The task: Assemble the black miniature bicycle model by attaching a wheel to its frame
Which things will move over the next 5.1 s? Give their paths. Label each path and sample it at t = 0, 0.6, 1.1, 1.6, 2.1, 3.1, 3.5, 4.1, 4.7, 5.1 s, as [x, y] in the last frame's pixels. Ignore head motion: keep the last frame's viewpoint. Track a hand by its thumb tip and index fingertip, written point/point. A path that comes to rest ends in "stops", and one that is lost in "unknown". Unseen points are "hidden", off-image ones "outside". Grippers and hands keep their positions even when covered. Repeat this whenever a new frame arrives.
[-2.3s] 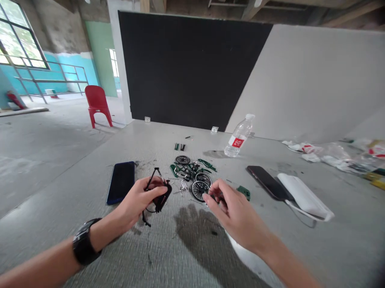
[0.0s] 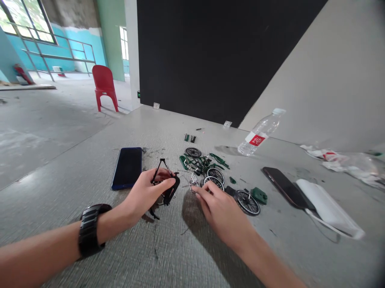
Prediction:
right hand: [203, 196]/[191, 189] [202, 196]/[193, 191] [202, 198]/[191, 193] [200, 198]/[190, 195] [201, 200]/[190, 195] [207, 201]/[191, 193] [204, 192]/[192, 189] [191, 191]/[180, 188] [189, 190]/[181, 187] [187, 190]/[178, 176]

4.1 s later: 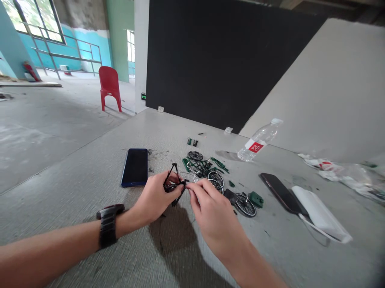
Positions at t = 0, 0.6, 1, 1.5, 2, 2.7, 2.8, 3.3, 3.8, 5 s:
black miniature bicycle frame: [175, 186] [176, 185] [175, 186] [179, 190] [176, 190] [179, 189] [180, 188] [187, 206] stops
small black screwdriver: hidden hidden hidden [200, 187] [196, 188] [216, 178] [218, 181] [219, 198] hidden hidden
left hand: [182, 185]/[184, 183] [183, 185]/[183, 184] [184, 183]/[183, 185] [188, 188]/[187, 191] [185, 187]/[186, 189] [187, 191]/[190, 186] [187, 194]/[191, 185] [185, 204]/[201, 188] [182, 212]/[198, 193] [178, 202]/[192, 197]
right hand: [195, 191]/[185, 188] [194, 190]/[186, 187] [192, 190]/[184, 177] [194, 188]/[193, 186] [197, 188]/[194, 190] [217, 181]/[213, 179] [216, 181]/[212, 182] [204, 195]/[198, 189] [202, 209]/[195, 209] [208, 170]/[206, 167]

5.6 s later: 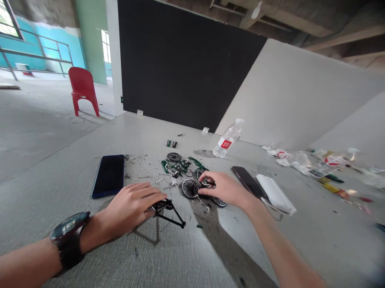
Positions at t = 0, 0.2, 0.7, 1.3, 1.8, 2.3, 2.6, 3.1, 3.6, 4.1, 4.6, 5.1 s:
black miniature bicycle frame: [165, 209] [165, 209] [164, 210] [165, 211] [163, 217] [163, 226] [165, 250] [140, 165] [145, 171] [152, 181] [156, 193] [159, 199]
miniature spoked wheel: [190, 189] [184, 187] [183, 187] [183, 187] [183, 187] [183, 187] [182, 186] [192, 182] [200, 178] stops
miniature spoked wheel: [201, 174] [201, 174] [201, 174] [201, 174] [201, 174] [201, 174] [201, 174] hidden hidden hidden [216, 178] [215, 178]
green miniature bicycle frame: [180, 167] [180, 167] [183, 166] [198, 163] stops
left hand: [149, 203]/[167, 198] [148, 202]/[167, 199] [149, 202]/[167, 198] [150, 203]/[167, 199] [147, 205]/[169, 204] [156, 211]/[172, 209] [161, 236]/[180, 236] [132, 166]/[142, 156] [137, 172]/[146, 162] [136, 179]/[152, 171] [142, 189]/[157, 182] [142, 194]/[160, 187]
right hand: [199, 189]/[199, 183] [195, 186]/[195, 184] [194, 166]/[191, 164] [208, 179]/[204, 173] [211, 189]/[202, 181] [206, 182]/[200, 177] [182, 196]/[179, 183] [205, 179]/[195, 175] [207, 177]/[200, 175] [186, 177]/[182, 174] [217, 174]/[211, 169] [211, 168]/[207, 167]

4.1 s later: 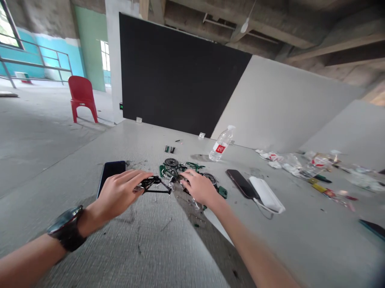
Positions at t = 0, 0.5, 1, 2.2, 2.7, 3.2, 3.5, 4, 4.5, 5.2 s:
black miniature bicycle frame: [153, 184] [157, 195] [159, 201] [164, 209] [164, 203] [164, 205] [164, 205] [165, 205] [165, 206] [163, 201]
left hand: [138, 183]/[153, 175] [143, 192]/[158, 185] [144, 197]/[160, 190] [156, 205]/[166, 198] [152, 199]/[163, 194] [155, 200]/[164, 196] [156, 203]/[165, 194] [154, 200]/[168, 194] [156, 201]/[170, 192] [157, 203]/[168, 193]
right hand: [184, 181]/[179, 178] [212, 177]/[206, 172] [206, 171]/[203, 171] [170, 195]/[176, 194] [172, 188]/[175, 193] [174, 185]/[174, 190] [170, 191]/[169, 192] [167, 196]/[168, 195] [172, 193]/[170, 195] [171, 189]/[169, 193]

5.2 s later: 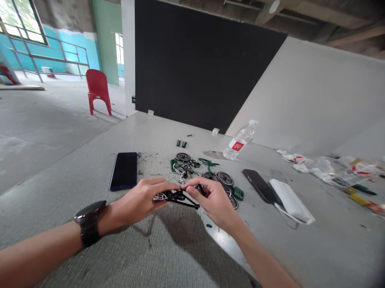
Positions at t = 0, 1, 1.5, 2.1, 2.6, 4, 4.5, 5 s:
black miniature bicycle frame: [176, 197] [174, 197] [175, 206] [174, 211] [175, 213] stops
small black screwdriver: [199, 190] [201, 188] [212, 188] hidden hidden hidden hidden hidden
left hand: [169, 199]/[181, 189] [170, 199]/[181, 190] [163, 192]/[181, 192] [165, 199]/[180, 199] [164, 200]/[180, 200] [168, 204]/[177, 204] [170, 204]/[175, 203] [171, 203]/[174, 204]
right hand: [185, 186]/[182, 189] [189, 183]/[185, 183] [202, 183]/[197, 188] [210, 196]/[202, 198] [210, 203]/[203, 209] [200, 200]/[187, 203] [192, 200]/[185, 209] [188, 194]/[183, 193]

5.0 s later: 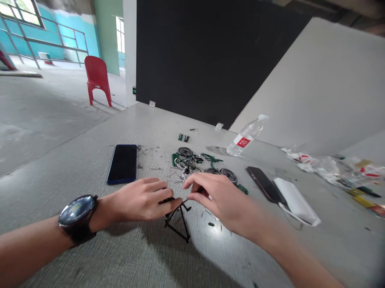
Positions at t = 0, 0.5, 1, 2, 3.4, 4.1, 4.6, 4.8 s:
black miniature bicycle frame: [174, 213] [176, 211] [177, 215] [180, 214] [182, 212] [177, 197] [181, 194] [179, 191]
small black screwdriver: hidden [202, 191] [196, 192] [197, 191] [203, 189] [204, 196] [207, 186] [205, 183]
left hand: [172, 201]/[175, 201] [171, 199]/[182, 198] [171, 201]/[184, 200] [170, 201]/[188, 200] [171, 206]/[186, 199] [180, 209]/[183, 197] [185, 193]/[186, 201] [180, 187]/[180, 195]
right hand: [192, 191]/[186, 190] [194, 191]/[194, 185] [195, 191]/[193, 184] [201, 188]/[193, 180] [203, 180]/[201, 188] [193, 198]/[188, 195] [196, 184]/[194, 188] [197, 179]/[192, 180]

